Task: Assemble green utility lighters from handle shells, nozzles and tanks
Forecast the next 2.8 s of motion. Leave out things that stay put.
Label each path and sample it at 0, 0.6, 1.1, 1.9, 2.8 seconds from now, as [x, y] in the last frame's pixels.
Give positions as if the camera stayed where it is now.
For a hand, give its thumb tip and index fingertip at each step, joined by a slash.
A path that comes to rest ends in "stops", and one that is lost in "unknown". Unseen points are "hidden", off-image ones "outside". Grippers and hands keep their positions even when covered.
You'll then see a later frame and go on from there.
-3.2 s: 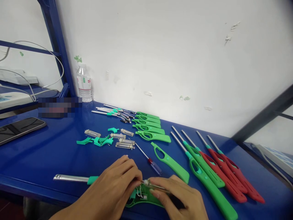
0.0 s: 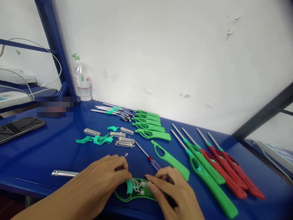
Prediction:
right hand: [151, 181]/[142, 178] [152, 181]/[141, 178] [153, 181]/[143, 179] [154, 181]/[145, 183] [155, 177]/[149, 180]

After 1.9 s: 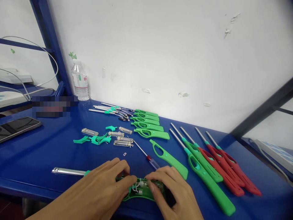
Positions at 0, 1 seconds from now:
left hand: [107, 196]/[137, 180] [112, 146]/[118, 149]

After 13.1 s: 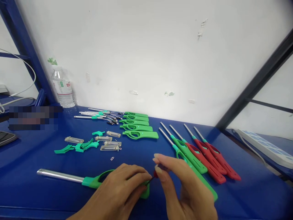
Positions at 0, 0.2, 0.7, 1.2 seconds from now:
screwdriver with red and blue handle: [156, 174] [153, 169] [149, 166] [163, 158]
left hand: [146, 179]/[152, 179] [136, 190]/[139, 182] [128, 183]/[134, 182] [129, 188]/[135, 180]
right hand: [160, 168]/[155, 162] [158, 164]/[153, 150] [152, 162]/[146, 151] [163, 156]/[167, 156]

